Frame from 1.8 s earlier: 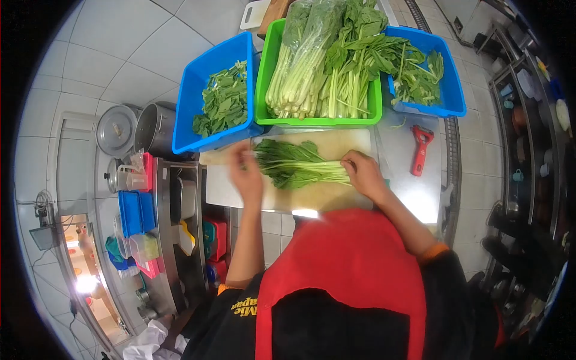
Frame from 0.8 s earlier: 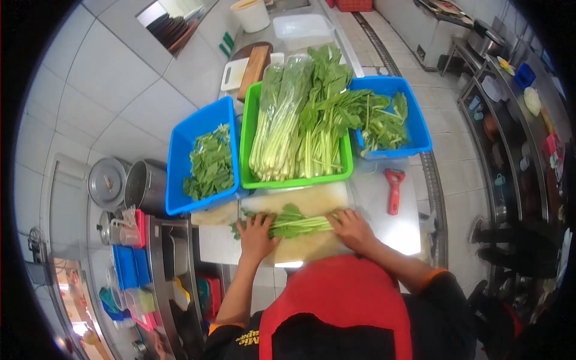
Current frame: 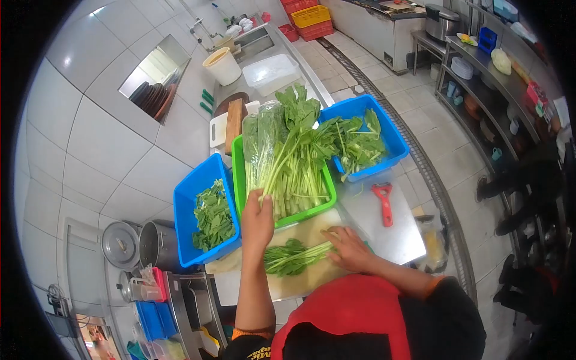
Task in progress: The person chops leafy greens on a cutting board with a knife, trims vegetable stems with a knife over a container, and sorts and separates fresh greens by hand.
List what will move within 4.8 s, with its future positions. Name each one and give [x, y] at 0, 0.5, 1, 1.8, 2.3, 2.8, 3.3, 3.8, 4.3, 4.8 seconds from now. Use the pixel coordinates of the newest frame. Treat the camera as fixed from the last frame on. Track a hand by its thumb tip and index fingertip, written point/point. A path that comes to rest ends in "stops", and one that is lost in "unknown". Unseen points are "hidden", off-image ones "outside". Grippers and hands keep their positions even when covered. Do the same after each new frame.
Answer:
slender leafy green stalk: [283, 160] [323, 209] [325, 209] [314, 227] [317, 241] [327, 247] [321, 245] [326, 241] [328, 237] [327, 252]
torn green leaves: hidden hidden hidden hidden hidden [363, 156] [349, 158] hidden hidden hidden
left hand: [267, 194]/[265, 187] [319, 257]/[321, 254] [305, 231]/[315, 231] [282, 219]/[280, 211] [297, 228]/[299, 220] [300, 238]/[309, 231] [286, 227]/[294, 216] [281, 225]/[291, 230] [328, 198]/[310, 195] [319, 243]/[320, 254]
right hand: [330, 249]/[324, 230] [321, 213]/[320, 210] [319, 221]/[323, 192] [325, 227]/[322, 206] [327, 211]/[363, 160] [366, 139]/[361, 146] [351, 160]/[355, 150] [305, 273]/[311, 268] [307, 277]/[313, 272] [315, 281]/[312, 282]

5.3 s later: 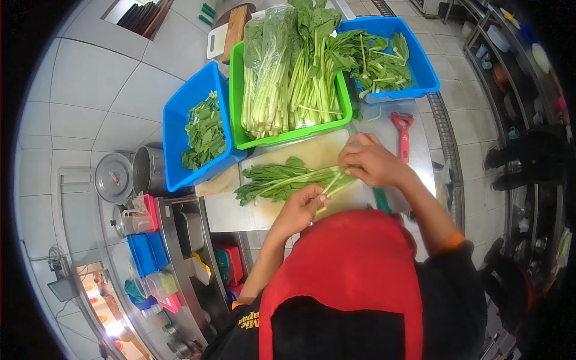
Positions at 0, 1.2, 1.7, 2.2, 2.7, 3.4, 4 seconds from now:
bunch of trimmed leafy greens: [286, 180] [286, 180] [286, 180] [264, 182] [282, 180] [299, 182] [299, 182]
slender leafy green stalk: [335, 183] [260, 172] [286, 182] hidden hidden hidden hidden
thick leafy green stalk: hidden hidden hidden hidden hidden [318, 57] [302, 35]
left hand: [324, 196]/[325, 199] [263, 170]/[249, 149] [256, 180]/[255, 179] [318, 181]/[312, 161] [286, 191]/[290, 166] [328, 104]/[315, 92] [294, 69]/[286, 60]
right hand: [350, 171]/[343, 164] [302, 195]/[299, 187] [334, 160]/[331, 156] [341, 159]/[341, 157] [337, 180]/[333, 159] [337, 179]/[336, 160] [329, 145]/[329, 127]

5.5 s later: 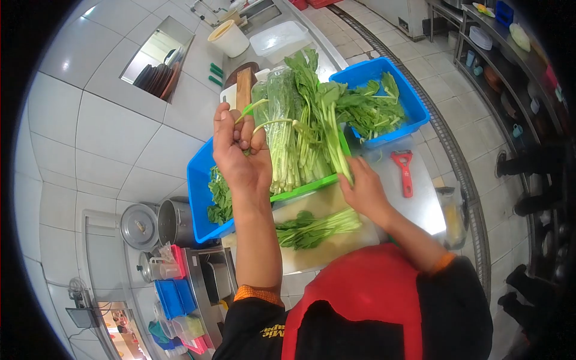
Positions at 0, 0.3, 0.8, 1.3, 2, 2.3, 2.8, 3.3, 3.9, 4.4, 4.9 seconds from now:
thick leafy green stalk: [331, 128] [325, 136] [312, 148] stops
small leafy green sprig: [263, 124] [253, 138] [327, 84] [321, 218] [295, 223] [307, 221] [308, 219] [297, 223] [298, 221] [296, 227] [313, 219]
left hand: [228, 108]/[228, 100] [216, 121]/[218, 111] [312, 54]/[304, 39] [305, 210]/[324, 205] [291, 222]/[283, 208] [313, 225]/[298, 210] [313, 225]/[296, 203] [297, 219]/[287, 204] [307, 218]/[293, 205] [307, 234]/[293, 212] [320, 231]/[310, 213]
right hand: [342, 174]/[347, 156] [325, 151]/[328, 120] [345, 196]/[342, 203] [335, 236]/[331, 238] [325, 251]/[323, 244] [304, 232]/[303, 212] [314, 206]/[313, 201] [312, 217]/[311, 210] [312, 215]/[312, 212] [356, 118]/[351, 103] [315, 186]/[314, 184]

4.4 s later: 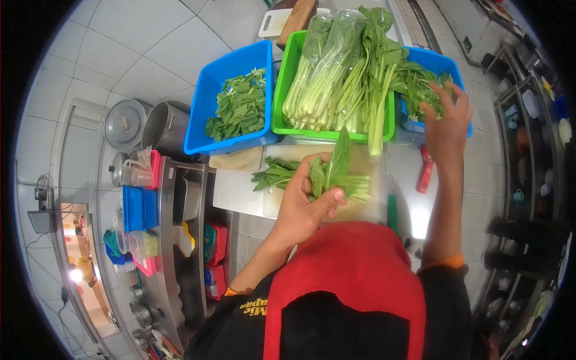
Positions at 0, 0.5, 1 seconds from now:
small leafy green sprig: [331, 173] [351, 172] [302, 167]
left hand: [344, 187]/[331, 155] [349, 187]/[345, 164] [263, 141]/[286, 139]
right hand: [433, 96]/[438, 82] [374, 138]/[372, 135] [341, 192]/[333, 189]

